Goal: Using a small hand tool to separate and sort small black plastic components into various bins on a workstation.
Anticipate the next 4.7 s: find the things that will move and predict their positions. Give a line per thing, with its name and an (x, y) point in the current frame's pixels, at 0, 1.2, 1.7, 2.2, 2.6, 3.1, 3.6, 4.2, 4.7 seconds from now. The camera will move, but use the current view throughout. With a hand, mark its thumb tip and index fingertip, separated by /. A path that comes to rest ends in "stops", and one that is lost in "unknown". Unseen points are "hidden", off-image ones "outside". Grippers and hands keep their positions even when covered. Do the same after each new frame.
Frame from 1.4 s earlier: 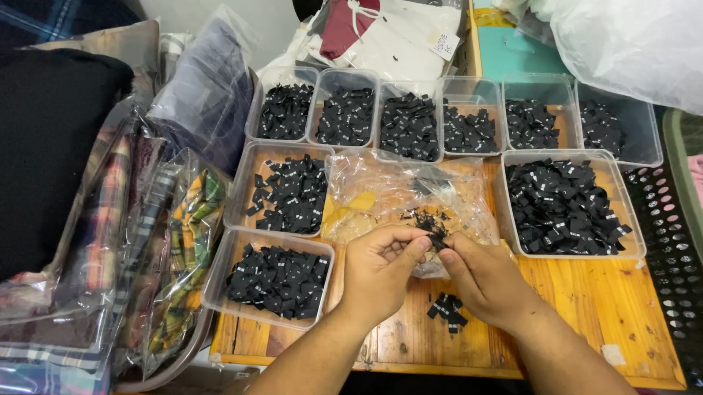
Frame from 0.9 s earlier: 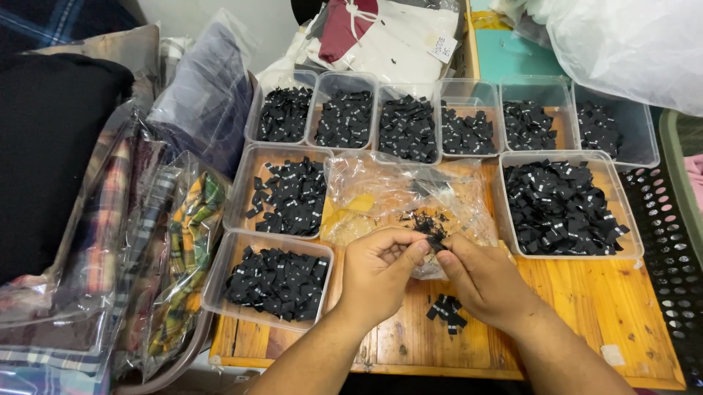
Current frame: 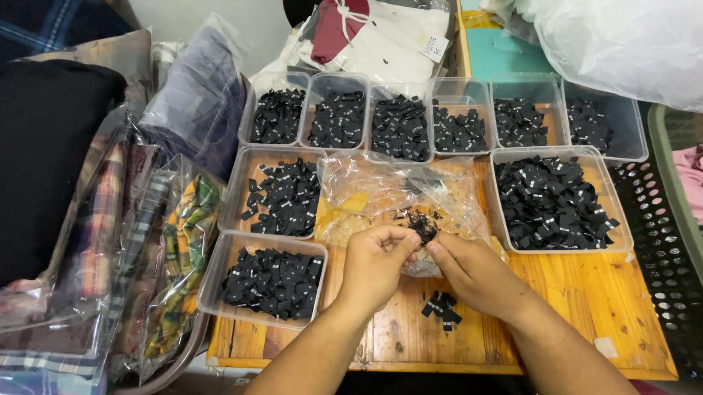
small black thread snips: (429, 237) (432, 238) (431, 239) (431, 238) (432, 239) (432, 238) (442, 229) (458, 246) (452, 250)
small black tag: (422, 234) (422, 232) (422, 232) (423, 233) (422, 233) (424, 234) (425, 232) (334, 217) (371, 227)
left hand: (417, 235)/(420, 235) (418, 231)/(420, 227) (418, 235)/(421, 230) (417, 234)/(420, 231) (418, 235)/(421, 231) (418, 237)/(421, 230) (417, 235)/(421, 223) (329, 229)/(336, 215) (360, 237)/(370, 220)
right hand: (433, 242)/(440, 269) (437, 245)/(433, 260) (440, 246)/(435, 261) (440, 245)/(435, 261) (439, 246)/(434, 260) (439, 244)/(436, 263) (452, 237)/(434, 249) (442, 251)/(439, 236) (431, 256)/(430, 243)

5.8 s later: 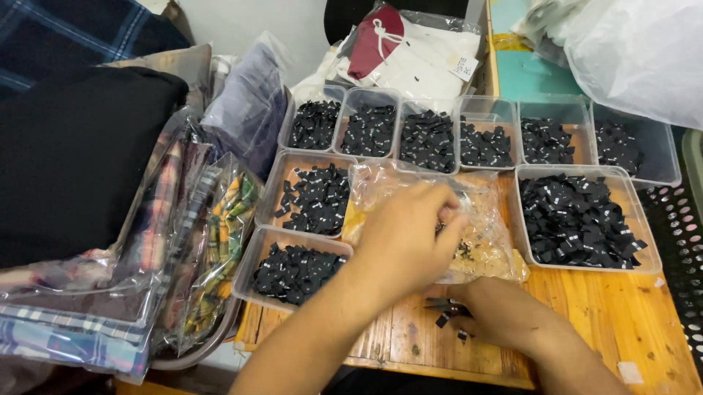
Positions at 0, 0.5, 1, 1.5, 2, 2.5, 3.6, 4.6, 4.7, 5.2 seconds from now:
small black thread snips: (448, 306) (457, 301) (458, 305) (486, 251) (489, 248) (465, 249) stops
small black tag: hidden hidden hidden (458, 255) (459, 243) (452, 238) stops
left hand: (465, 214)/(456, 218) (434, 275)/(441, 262) (410, 264)/(418, 255) (448, 263)/(455, 251) (456, 245)/(458, 238) (444, 238)/(449, 233) (450, 245)/(453, 241) stops
right hand: (457, 319)/(422, 296) (464, 324)/(443, 295) (466, 314)/(462, 316) (464, 262)/(467, 270) (462, 254)/(459, 251) (474, 259)/(466, 280) (473, 257)/(471, 282) (468, 258)/(466, 281) stops

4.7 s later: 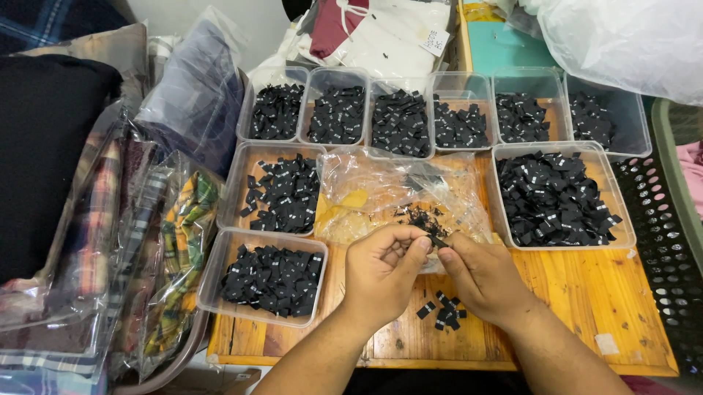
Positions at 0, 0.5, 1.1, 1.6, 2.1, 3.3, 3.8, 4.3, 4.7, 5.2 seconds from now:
small black thread snips: (438, 240) (438, 241) (456, 242) (462, 241) (447, 225) (467, 236) (467, 237) (467, 236) (464, 228) (433, 239)
small black tag: (431, 236) (431, 236) (406, 218) (423, 230) (413, 221) (434, 231) (434, 234) (434, 234) (432, 234) (419, 230)
left hand: (425, 240)/(429, 235) (425, 239)/(429, 236) (399, 220)/(403, 209) (414, 228)/(413, 220) (406, 222)/(402, 212) (427, 235)/(433, 224) (429, 239)/(433, 229) (429, 237)/(434, 233) (423, 233)/(426, 229) (412, 229)/(415, 226)
right hand: (447, 248)/(448, 272) (449, 248)/(446, 271) (446, 243)/(435, 222) (433, 245)/(430, 227) (450, 235)/(442, 216) (440, 237)/(440, 231) (441, 240)/(442, 237) (443, 239)/(439, 234) (458, 233)/(441, 231) (443, 245)/(428, 258)

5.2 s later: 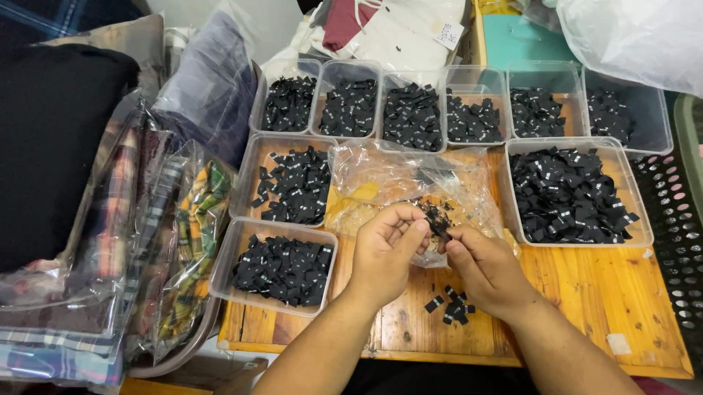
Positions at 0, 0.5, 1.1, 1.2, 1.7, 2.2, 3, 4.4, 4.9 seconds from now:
small black thread snips: (444, 233) (443, 234) (444, 234) (444, 232) (446, 234) (446, 233) (443, 234) (442, 236) (466, 231)
left hand: (422, 221)/(426, 219) (428, 223)/(429, 221) (428, 223)/(431, 221) (427, 223)/(430, 220) (433, 225)/(435, 221) (435, 228)/(437, 223) (433, 228)/(435, 225) (433, 231)/(436, 230) (420, 220)/(430, 215)
right hand: (453, 238)/(438, 251) (453, 240)/(440, 252) (454, 238)/(441, 256) (458, 236)/(443, 253) (457, 236)/(442, 253) (454, 238)/(443, 255) (452, 241)/(444, 256) (450, 240)/(442, 255) (480, 223)/(448, 234)

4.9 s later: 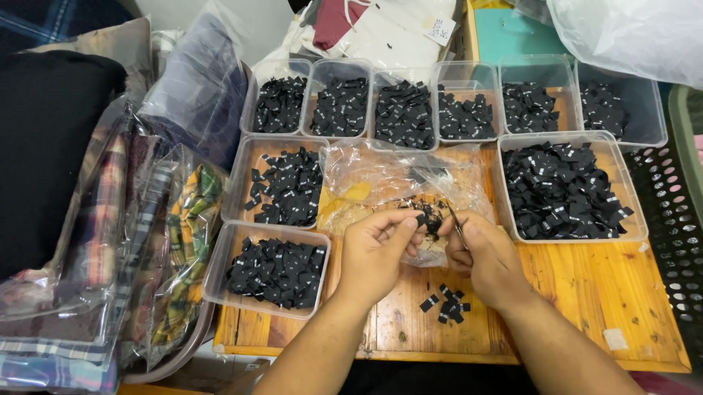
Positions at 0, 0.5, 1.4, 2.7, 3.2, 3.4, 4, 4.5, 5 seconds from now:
small black thread snips: (458, 229) (461, 228) (467, 242) (473, 239) (467, 229) (467, 230) (477, 222) (476, 223) (440, 233)
small black tag: (421, 221) (419, 217) (298, 257) hidden hidden hidden hidden hidden hidden
small black tag: (428, 303) (428, 303) (428, 303) hidden (428, 248) (432, 242) (439, 227) (439, 227) (426, 227)
left hand: (412, 219)/(422, 215) (412, 226)/(420, 210) (284, 269)/(282, 251) (420, 315)/(438, 302) (424, 252)/(418, 238) (429, 248)/(422, 236) (433, 235)/(436, 222) (435, 233)/(438, 224) (419, 229)/(424, 223)
right hand: (472, 221)/(441, 233) (451, 234)/(442, 227) (445, 239)/(441, 234) (449, 236)/(444, 229) (448, 241)/(436, 228) (446, 246)/(437, 232) (448, 232)/(444, 225) (442, 231)/(441, 226) (448, 238)/(436, 255)

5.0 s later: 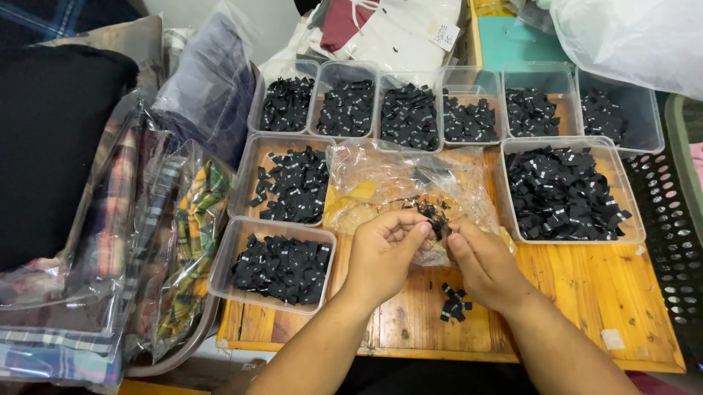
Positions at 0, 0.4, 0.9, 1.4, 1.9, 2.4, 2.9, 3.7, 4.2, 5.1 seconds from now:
small black thread snips: (445, 230) (439, 233) (439, 234) (438, 233) (434, 234) (434, 230) (440, 226) (451, 220) (466, 228) (470, 224)
left hand: (425, 225)/(429, 220) (426, 229)/(430, 227) (426, 230)/(431, 228) (425, 229)/(428, 228) (421, 230)/(427, 229) (420, 229)/(425, 228) (422, 223)/(427, 216) (419, 220)/(420, 209) (424, 229)/(428, 202) (437, 234)/(437, 216)
right hand: (452, 234)/(440, 252) (446, 237)/(437, 254) (447, 239)/(438, 256) (446, 239)/(440, 257) (441, 240)/(438, 258) (441, 235)/(437, 259) (450, 229)/(436, 246) (453, 234)/(443, 226) (441, 233)/(436, 229) (442, 233)/(446, 245)

